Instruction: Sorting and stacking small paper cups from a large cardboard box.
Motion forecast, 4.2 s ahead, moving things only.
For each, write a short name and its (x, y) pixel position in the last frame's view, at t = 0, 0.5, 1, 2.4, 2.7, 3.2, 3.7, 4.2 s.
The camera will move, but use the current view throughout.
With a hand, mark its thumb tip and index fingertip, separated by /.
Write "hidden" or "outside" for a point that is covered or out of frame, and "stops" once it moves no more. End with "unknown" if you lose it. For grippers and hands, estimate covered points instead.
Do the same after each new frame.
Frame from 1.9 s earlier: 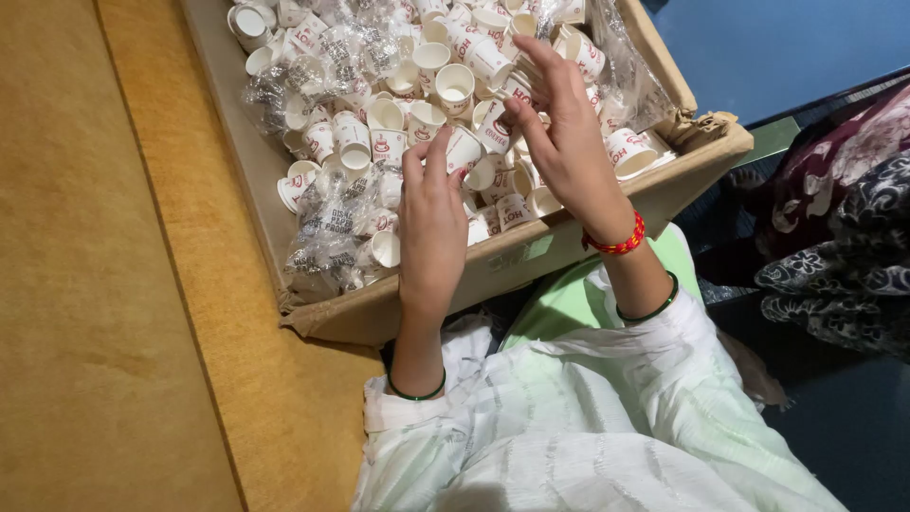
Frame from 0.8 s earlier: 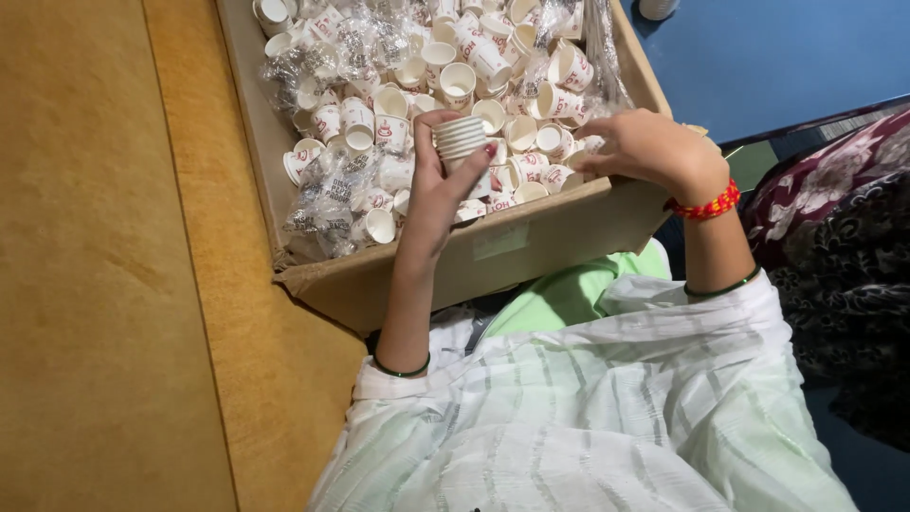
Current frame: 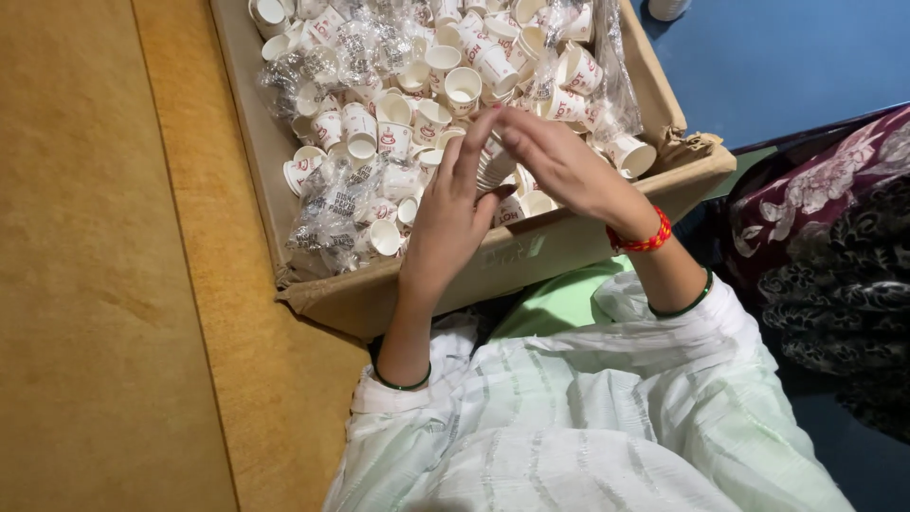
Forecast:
tall stack of white paper cups: (492, 164) (473, 157) (478, 152) (486, 161) (495, 158) (491, 156) (490, 157) (488, 140)
left hand: (491, 195)/(486, 110) (482, 180)/(452, 111) (483, 177)/(467, 103) (496, 186)/(457, 113) (492, 189)/(482, 117) (496, 182)/(469, 116) (492, 190)/(479, 99) (489, 177)/(470, 92)
right hand: (501, 135)/(482, 132) (486, 187)/(503, 155) (486, 114)/(464, 90) (505, 90)/(521, 103) (511, 91)/(511, 101) (523, 109)/(529, 92) (495, 118)/(486, 84) (511, 136)/(497, 120)

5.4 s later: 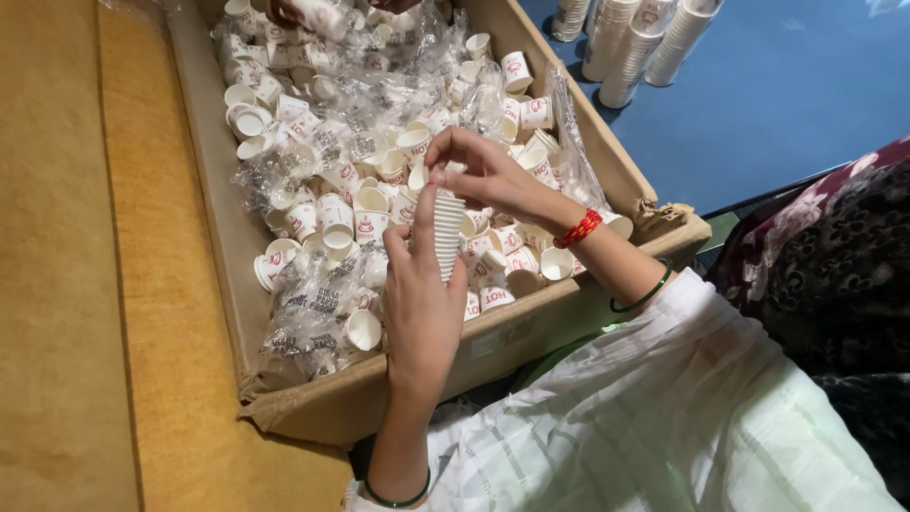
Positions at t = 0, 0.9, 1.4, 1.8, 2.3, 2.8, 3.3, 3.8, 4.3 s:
tall stack of white paper cups: (445, 235) (417, 235) (432, 242) stops
white paper cup with red print: hidden (436, 158) (427, 187) hidden hidden hidden hidden hidden hidden
left hand: (459, 259)/(425, 183) (441, 250)/(389, 192) (448, 260)/(396, 192) (451, 256)/(402, 198) (451, 258)/(407, 195) (459, 261)/(415, 198) (453, 254)/(400, 194) (459, 255)/(404, 196) (450, 266)/(395, 201)
right hand: (436, 180)/(433, 175) (452, 142)/(455, 162) (453, 158)/(458, 190) (460, 162)/(458, 155) (459, 193)/(465, 167) (475, 192)/(475, 182) (467, 166)/(480, 159) (464, 211)/(468, 202) (447, 152)/(461, 142)

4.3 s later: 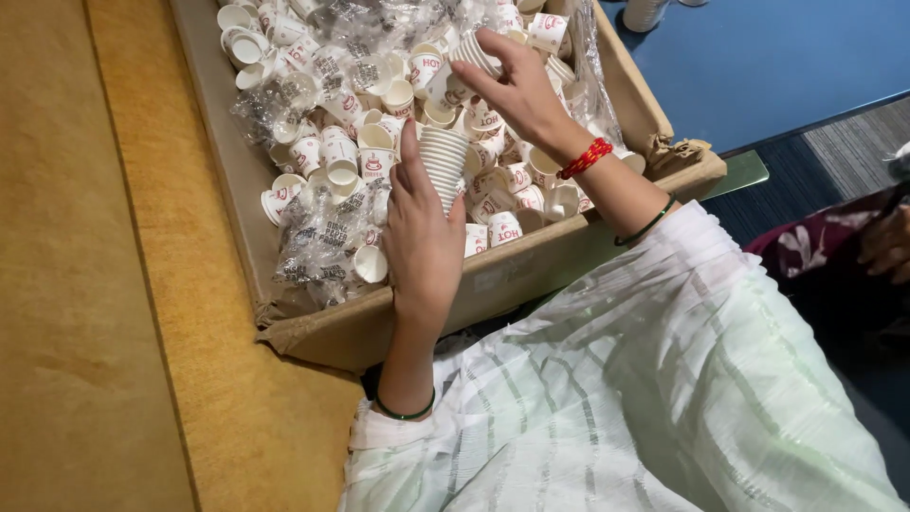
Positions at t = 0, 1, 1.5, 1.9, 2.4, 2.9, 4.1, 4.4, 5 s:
tall stack of white paper cups: (444, 165) (408, 142) (411, 146) (414, 147) (421, 144) (421, 144) (462, 158) (493, 176) (609, 118)
few nested paper cups with red print: hidden hidden hidden hidden (510, 128) (506, 141) (556, 63) (538, 156) hidden
left hand: (459, 196)/(403, 120) (446, 169)/(361, 116) (453, 172)/(353, 121) (456, 176)/(358, 122) (457, 176)/(366, 119) (458, 178)/(366, 118) (439, 216)/(418, 147) (437, 220)/(452, 157) (544, 203)/(587, 188)
right hand: (459, 70)/(474, 60) (494, 73)/(485, 63) (530, 68)/(526, 63) (529, 83)/(520, 67) (525, 110)/(520, 100) (511, 136)/(513, 124) (551, 54)/(541, 38) (524, 164)/(510, 135) (594, 202)/(583, 121)

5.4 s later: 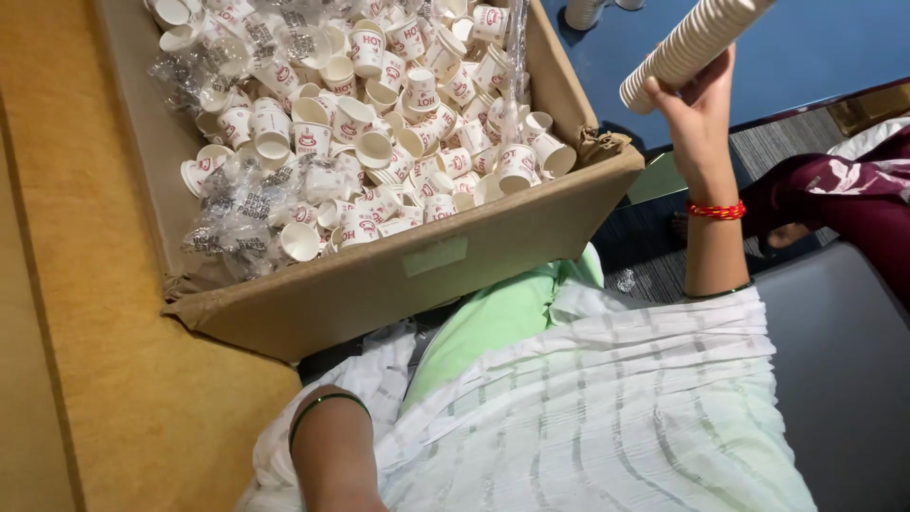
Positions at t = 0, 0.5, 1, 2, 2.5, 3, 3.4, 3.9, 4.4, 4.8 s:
tall stack of white paper cups: (692, 46) (662, 62) (662, 62) (662, 62) (662, 62) (662, 62) (662, 62) (668, 76) (770, 187) (556, 386)
clear plastic sleeve: (513, 78) (513, 78) (513, 78) (631, 265) (708, 263) (729, 47) (683, 35) (659, 84) (795, 250) (563, 390)
left hand: (456, 193)/(486, 162) (355, 203)/(362, 183) (417, 206)/(442, 164) (685, 117)/(675, 102) (716, 128)/(706, 128) outside/(717, 5) outside/(657, 5) (609, 97)/(614, 88) (706, 7)/(699, 19) (514, 239)/(524, 231)
right hand: (648, 87)/(702, 24) (598, 118)/(639, 64) (553, 137)/(517, 89) (811, 246)/(787, 222) (715, 156)/(697, 129) (812, 60)/(797, 32) (732, 31)/(731, 34) (667, 112)/(666, 98) (775, 60)/(762, 53) (556, 265)/(558, 267)

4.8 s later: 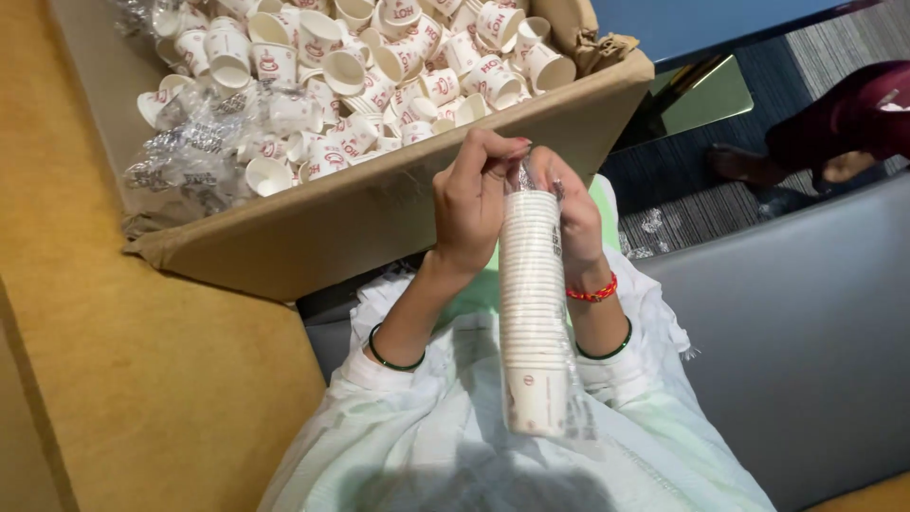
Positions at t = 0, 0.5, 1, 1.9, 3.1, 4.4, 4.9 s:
tall stack of white paper cups: (535, 313) (528, 301) (481, 366) (572, 361) outside stops
clear plastic sleeve: (546, 320) (534, 308) (487, 370) (587, 367) outside stops
short stack of white paper cups: hidden hidden hidden hidden hidden (290, 131) (262, 93)
left hand: (495, 154)/(506, 145) (445, 205)/(430, 190) (458, 253)/(478, 281) (542, 338)/(541, 285) (316, 141)/(280, 97) (305, 127)/(212, 50) (299, 111)/(162, 40)
right hand: (541, 186)/(544, 188) (608, 178)/(601, 173) (522, 210)/(523, 200) (518, 206)/(499, 192) (637, 36)/outside (338, 106)/(294, 51) (272, 77)/(273, 23)

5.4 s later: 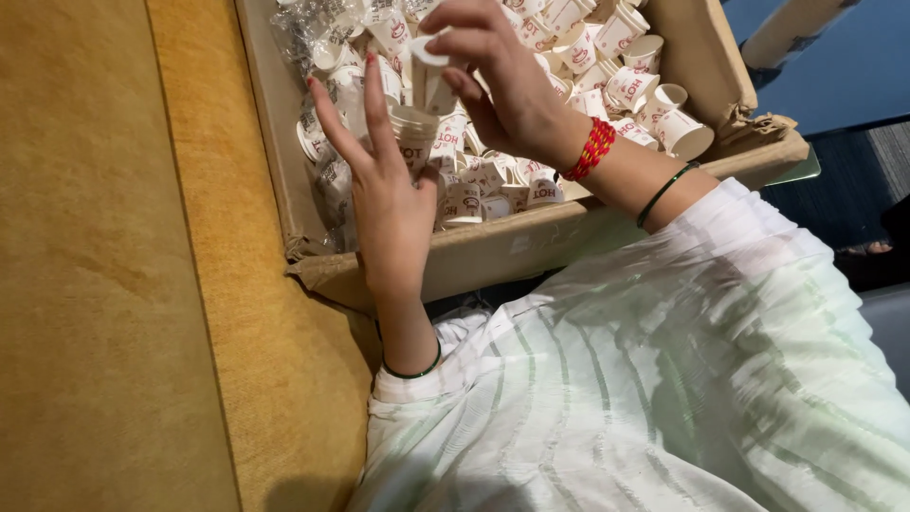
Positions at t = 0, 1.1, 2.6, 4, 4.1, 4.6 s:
short stack of white paper cups: (411, 137) (356, 119) (427, 161) (417, 154) (402, 150) (412, 157)
white paper cup with red print: hidden hidden (472, 189) (482, 170) (477, 161) hidden
left hand: (417, 169)/(366, 64) (387, 131)/(331, 92) (447, 186)/(412, 115) (419, 170)/(405, 119) (415, 163)/(379, 114) (423, 175)/(394, 117)
right hand: (443, 63)/(435, 35) (422, 106)/(416, 64) (465, 79)/(459, 45) (471, 184)/(456, 167) (460, 167)/(454, 158) (475, 164)/(451, 149)

